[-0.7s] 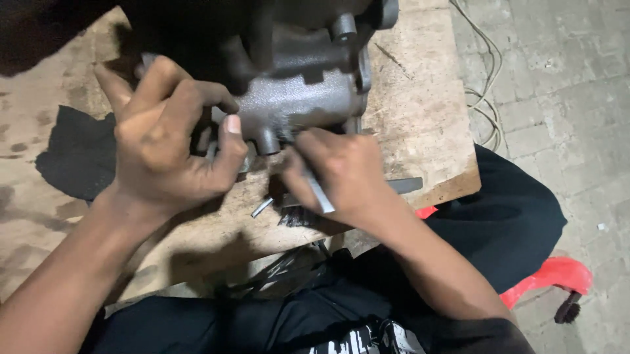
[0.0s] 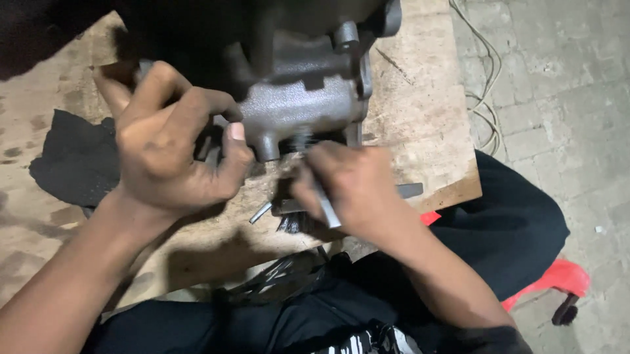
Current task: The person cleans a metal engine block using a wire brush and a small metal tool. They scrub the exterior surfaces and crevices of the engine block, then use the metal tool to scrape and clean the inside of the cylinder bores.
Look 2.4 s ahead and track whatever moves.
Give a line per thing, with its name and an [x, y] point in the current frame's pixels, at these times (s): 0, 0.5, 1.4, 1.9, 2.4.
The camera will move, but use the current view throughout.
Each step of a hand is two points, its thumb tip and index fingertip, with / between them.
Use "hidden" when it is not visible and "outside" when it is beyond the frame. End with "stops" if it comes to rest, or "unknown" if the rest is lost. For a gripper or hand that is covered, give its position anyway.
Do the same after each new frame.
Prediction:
small wire brush with metal handle: [317, 185] [333, 174] [319, 184] [301, 179] [315, 177]
left hand: [235, 121]/[231, 100] [243, 123]/[238, 102] [231, 126]/[222, 113] [237, 117]/[231, 109] [231, 121]/[224, 104]
right hand: [305, 171]/[316, 175] [314, 171]/[329, 181] [303, 169]/[312, 170] [295, 163]/[304, 175] [305, 164]/[318, 180]

